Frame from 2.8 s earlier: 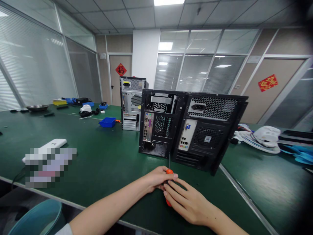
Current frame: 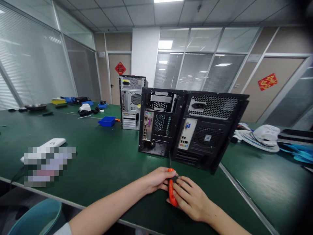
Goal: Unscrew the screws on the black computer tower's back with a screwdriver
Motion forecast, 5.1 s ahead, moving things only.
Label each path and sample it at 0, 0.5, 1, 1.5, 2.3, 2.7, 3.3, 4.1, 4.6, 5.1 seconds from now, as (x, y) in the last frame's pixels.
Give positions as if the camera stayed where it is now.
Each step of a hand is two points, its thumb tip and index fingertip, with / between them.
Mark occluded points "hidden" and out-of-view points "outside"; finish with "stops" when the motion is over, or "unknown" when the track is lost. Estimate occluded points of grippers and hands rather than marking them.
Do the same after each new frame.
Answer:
left hand: (180, 172)/(178, 177) (180, 172)/(178, 177) (181, 172)/(176, 178) (181, 171)/(174, 176) (182, 173)/(172, 174) (181, 171)/(172, 177) (176, 165)/(175, 176) (173, 165)/(175, 176) (173, 169)/(177, 177) (176, 169)/(178, 178)
right hand: (171, 199)/(172, 195) (171, 198)/(170, 193) (173, 197)/(169, 194) (175, 199)/(165, 195) (174, 204)/(163, 196) (173, 204)/(164, 197) (172, 202)/(164, 197) (173, 198)/(167, 197) (177, 198)/(171, 198) (178, 197)/(175, 199)

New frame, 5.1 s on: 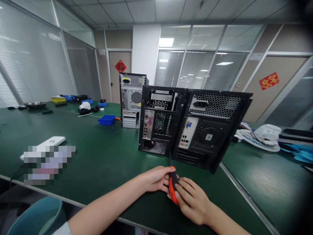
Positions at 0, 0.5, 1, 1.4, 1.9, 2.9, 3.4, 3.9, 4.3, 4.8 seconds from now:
left hand: (176, 169)/(178, 177) (173, 172)/(179, 177) (179, 172)/(178, 177) (181, 172)/(177, 177) (181, 172)/(176, 178) (182, 172)/(175, 177) (182, 172)/(174, 177) (182, 171)/(174, 178) stops
right hand: (179, 197)/(175, 199) (179, 196)/(176, 197) (172, 194)/(173, 195) (172, 197)/(171, 196) (176, 200)/(168, 196) (174, 198)/(168, 195) (176, 198)/(168, 194) (175, 197)/(168, 193) (173, 195)/(170, 194) (174, 194)/(172, 192)

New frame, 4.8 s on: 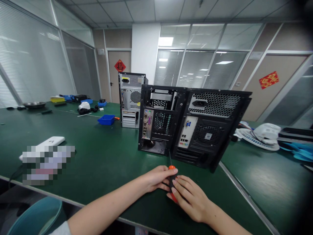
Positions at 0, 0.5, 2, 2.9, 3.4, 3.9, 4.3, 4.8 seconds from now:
left hand: (180, 168)/(175, 177) (179, 167)/(175, 176) (175, 173)/(180, 173) (178, 169)/(177, 171) (178, 168)/(175, 171) (178, 167)/(172, 173) (179, 167)/(172, 173) (180, 168)/(172, 172)
right hand: (173, 194)/(171, 192) (171, 193)/(173, 193) (171, 194)/(176, 188) (179, 201)/(167, 195) (179, 199)/(166, 195) (178, 199)/(165, 192) (178, 198)/(164, 190) (179, 200)/(166, 192)

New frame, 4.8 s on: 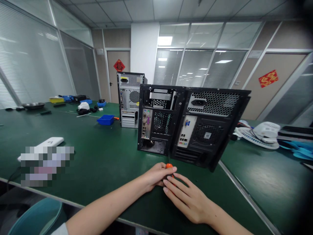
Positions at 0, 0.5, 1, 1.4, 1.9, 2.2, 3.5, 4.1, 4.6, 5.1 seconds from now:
left hand: (179, 168)/(171, 172) (175, 163)/(171, 171) (172, 162)/(175, 172) (170, 163)/(177, 172) (170, 165)/(177, 171) (171, 167)/(177, 172) (175, 171)/(179, 172) (176, 171)/(178, 172) (175, 171)/(177, 172) (177, 170)/(175, 172)
right hand: (178, 200)/(164, 192) (177, 199)/(165, 192) (179, 199)/(168, 192) (175, 195)/(170, 192) (172, 192)/(172, 192) (172, 194)/(174, 194) (172, 193)/(178, 198) (173, 203)/(174, 194) (174, 201)/(166, 197) (175, 201)/(165, 197)

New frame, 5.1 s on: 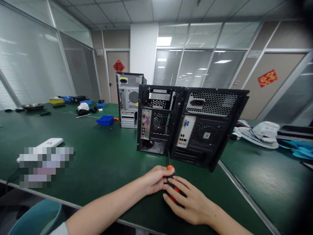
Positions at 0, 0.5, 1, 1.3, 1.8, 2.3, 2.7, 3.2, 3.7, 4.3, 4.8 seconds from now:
right hand: (174, 201)/(164, 197) (174, 201)/(164, 197) (174, 201)/(164, 197) (173, 201)/(163, 197) (172, 203)/(160, 195) (174, 205)/(161, 195) (175, 204)/(163, 195) (177, 202)/(166, 195) (176, 200)/(168, 195) (177, 197)/(171, 195) (176, 194)/(176, 196)

